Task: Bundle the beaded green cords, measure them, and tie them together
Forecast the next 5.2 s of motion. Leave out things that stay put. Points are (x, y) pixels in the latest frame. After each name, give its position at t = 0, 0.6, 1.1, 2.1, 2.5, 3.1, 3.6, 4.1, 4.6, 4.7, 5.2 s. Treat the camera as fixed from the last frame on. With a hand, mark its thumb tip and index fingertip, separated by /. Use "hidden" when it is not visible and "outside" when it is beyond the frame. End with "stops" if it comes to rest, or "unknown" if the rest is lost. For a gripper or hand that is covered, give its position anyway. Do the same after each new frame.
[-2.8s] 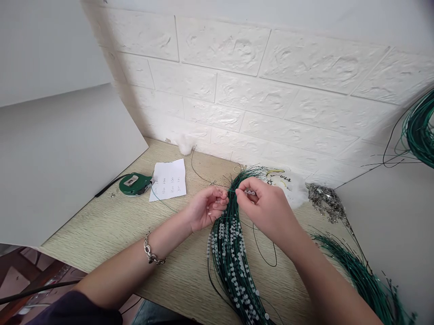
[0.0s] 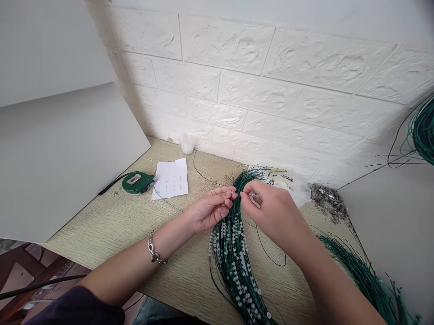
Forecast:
right hand: (245, 195)/(245, 200) (242, 196)/(244, 203) (241, 196)/(244, 203) (242, 196)/(244, 203) (241, 195)/(243, 201) (239, 194)/(241, 200) (235, 197)/(232, 197) (239, 197)/(238, 198) (247, 192)/(245, 198) (243, 192)/(241, 195) (243, 192)/(240, 197)

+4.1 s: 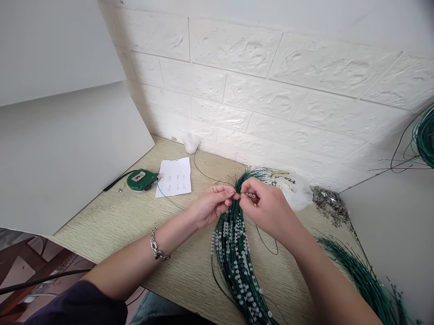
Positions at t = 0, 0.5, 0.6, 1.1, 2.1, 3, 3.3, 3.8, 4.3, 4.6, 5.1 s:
right hand: (243, 196)/(242, 197) (251, 191)/(249, 197) (248, 191)/(245, 194) (247, 191)/(244, 196) (250, 191)/(248, 194) (250, 195)/(248, 201) (251, 196)/(250, 201) (251, 193)/(251, 199) (249, 195)/(250, 200) stops

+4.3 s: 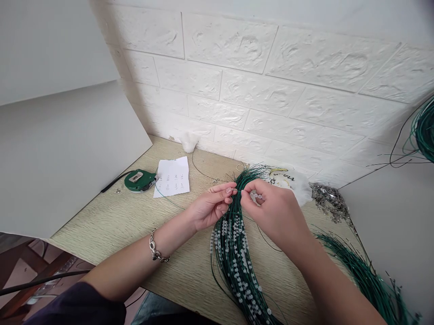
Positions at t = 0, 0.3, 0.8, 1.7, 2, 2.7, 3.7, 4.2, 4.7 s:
right hand: (246, 193)/(247, 199) (247, 193)/(247, 199) (245, 194)/(246, 200) (245, 194)/(246, 199) (244, 195)/(245, 201) (242, 195)/(243, 200) (237, 196)/(234, 197) (246, 195)/(245, 199) (243, 185)/(242, 191)

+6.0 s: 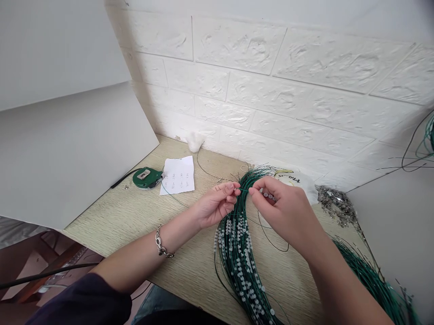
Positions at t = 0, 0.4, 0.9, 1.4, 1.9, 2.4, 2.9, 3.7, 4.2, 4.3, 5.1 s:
right hand: (253, 192)/(255, 199) (252, 194)/(254, 200) (252, 193)/(252, 199) (252, 193)/(252, 199) (249, 195)/(251, 201) (248, 195)/(250, 201) (247, 195)/(250, 201) (246, 192)/(248, 197) (245, 194)/(248, 200) (245, 195)/(248, 200) (244, 196)/(243, 200)

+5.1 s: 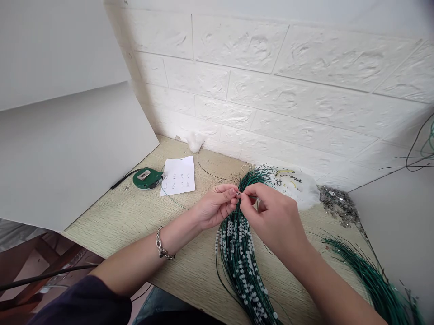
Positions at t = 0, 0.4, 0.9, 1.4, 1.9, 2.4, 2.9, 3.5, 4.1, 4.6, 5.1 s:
thin green cord with white beads: (241, 193) (240, 194) (241, 196) (242, 197) (242, 192) (239, 193) (243, 190) (250, 189) (250, 189) (249, 190) (243, 187)
left hand: (236, 192)/(236, 192) (237, 194)/(237, 193) (237, 195)/(236, 195) (238, 195)/(238, 194) (241, 194)/(241, 192) (242, 192)/(242, 198) (236, 183)/(236, 189) (236, 182)/(234, 188) (235, 183)/(235, 190) (237, 185)/(237, 191) (236, 187)/(240, 190)
right hand: (246, 197)/(244, 202) (246, 198)/(243, 202) (245, 199)/(243, 205) (245, 201)/(243, 207) (246, 198)/(244, 203) (244, 196)/(242, 199) (251, 195)/(250, 197) (260, 195)/(259, 202) (259, 194)/(256, 202) (255, 193)/(252, 200) (250, 189)/(244, 190)

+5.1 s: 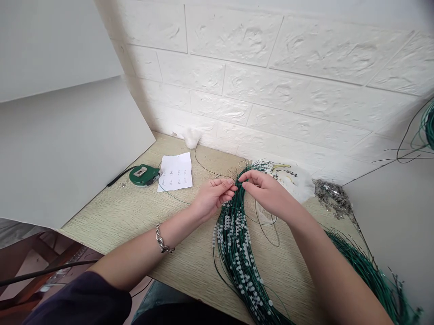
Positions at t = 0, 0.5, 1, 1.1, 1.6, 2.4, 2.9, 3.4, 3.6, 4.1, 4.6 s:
left hand: (232, 182)/(236, 185) (233, 184)/(239, 187) (232, 184)/(236, 183) (233, 185)/(237, 186) (234, 188)/(237, 182) stops
right hand: (245, 184)/(240, 185) (244, 184)/(242, 188) (250, 181)/(246, 185) (251, 182)/(248, 186) (249, 186)/(248, 191) (249, 189)/(247, 192) (248, 189)/(247, 194) stops

